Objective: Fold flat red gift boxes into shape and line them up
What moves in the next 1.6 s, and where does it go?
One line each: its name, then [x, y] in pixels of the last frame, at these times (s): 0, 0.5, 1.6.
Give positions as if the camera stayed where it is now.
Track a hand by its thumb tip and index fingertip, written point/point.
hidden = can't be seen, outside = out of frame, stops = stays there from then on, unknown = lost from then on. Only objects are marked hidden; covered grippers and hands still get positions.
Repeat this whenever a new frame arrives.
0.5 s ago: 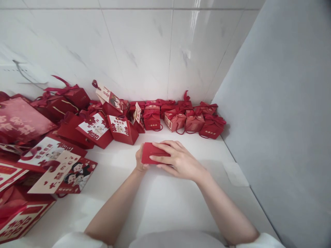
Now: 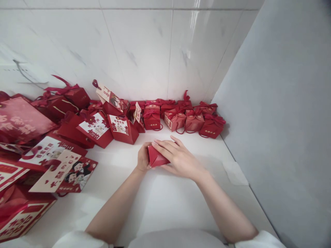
red triangular gift box with pink patterned face: [158, 155] [158, 149] [158, 138]
left hand: [155, 167]/[151, 145] [144, 163]/[148, 143] [147, 141]/[149, 132]
right hand: [160, 165]/[153, 144] [166, 160]/[160, 143] [166, 152]/[166, 154]

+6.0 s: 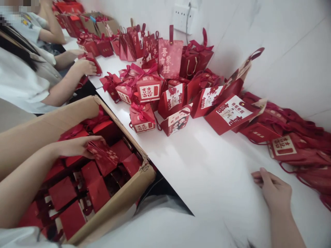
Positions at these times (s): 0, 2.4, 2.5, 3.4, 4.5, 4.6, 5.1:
red windowed gift box with white wedding-couple label: [231, 115] [231, 115] [239, 113] [249, 147] [255, 147] [253, 149] [258, 148]
left hand: [96, 156]/[107, 143] outside/[298, 159] outside/[286, 101] [261, 166]/[266, 144] [256, 170]/[258, 150] [261, 164]/[261, 151] [269, 145]/[262, 149]
right hand: [259, 169]/[256, 174] [260, 162]/[254, 172] [262, 162]/[254, 171] [293, 163]/[278, 153] [314, 173]/[289, 157] [312, 174]/[288, 157] [311, 175]/[290, 160]

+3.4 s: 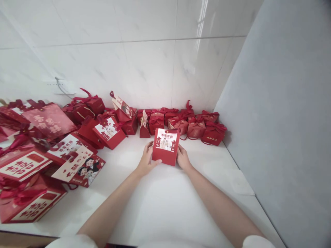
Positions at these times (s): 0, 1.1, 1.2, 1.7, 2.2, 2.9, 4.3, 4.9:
left hand: [162, 161]/[158, 144] [163, 165]/[159, 150] [160, 160]/[160, 150] [156, 144]/[163, 146] [156, 145]/[162, 144] [156, 146]/[160, 144] [158, 148]/[159, 143] [158, 148]/[159, 143]

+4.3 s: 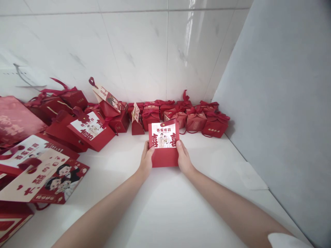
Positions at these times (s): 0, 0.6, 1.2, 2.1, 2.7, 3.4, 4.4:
red windowed gift box with white wedding-couple label: [164, 143] [164, 144] [164, 143] [158, 138] [165, 143] [168, 141] [172, 137]
left hand: [154, 145]/[154, 139] [154, 145]/[155, 140] [155, 145]/[154, 139] [146, 140]/[149, 135] [158, 149]/[159, 136] [161, 156]/[162, 138] [169, 160]/[166, 142]
right hand: [179, 140]/[170, 140] [178, 141]/[170, 140] [178, 140]/[170, 139] [168, 149]/[166, 140] [175, 144]/[169, 136] [177, 144]/[171, 137] [172, 148]/[187, 132]

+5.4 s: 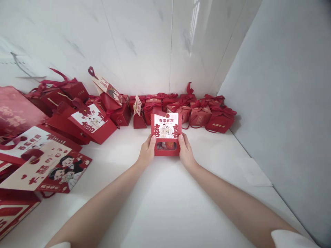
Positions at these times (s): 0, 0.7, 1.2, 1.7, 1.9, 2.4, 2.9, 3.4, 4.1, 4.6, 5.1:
red windowed gift box with white wedding-couple label: [167, 134] [167, 134] [169, 142] [177, 141] [174, 136] [171, 134] [172, 139] [164, 142] [162, 137] [169, 146] [171, 143]
left hand: [154, 135]/[159, 134] [154, 136]/[158, 134] [152, 142]/[155, 126] [160, 152]/[155, 128] [152, 143]/[158, 130] [150, 140]/[161, 132] [152, 136]/[163, 137] [157, 137]/[160, 134] [157, 137]/[151, 131] [168, 146]/[163, 138] [168, 146]/[163, 138]
right hand: [181, 135]/[176, 133] [181, 135]/[176, 133] [182, 132]/[177, 127] [187, 134]/[178, 137] [185, 134]/[175, 137] [183, 134]/[173, 136] [184, 135]/[186, 126] [164, 153]/[167, 132] [188, 134]/[187, 127] [152, 129]/[143, 107] [193, 129]/[185, 127]

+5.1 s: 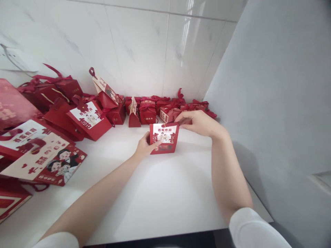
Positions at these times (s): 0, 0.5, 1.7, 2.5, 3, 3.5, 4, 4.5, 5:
left hand: [161, 141]/[157, 135] [155, 136]/[154, 131] [155, 137]/[152, 128] [154, 134]/[153, 123] stops
right hand: [182, 125]/[175, 124] [179, 126]/[176, 124] [178, 125]/[181, 124] [176, 127]/[179, 126] [181, 126]/[176, 120] [177, 126]/[176, 127] [177, 127]/[176, 128] [164, 128]/[163, 127] [164, 126]/[158, 128]

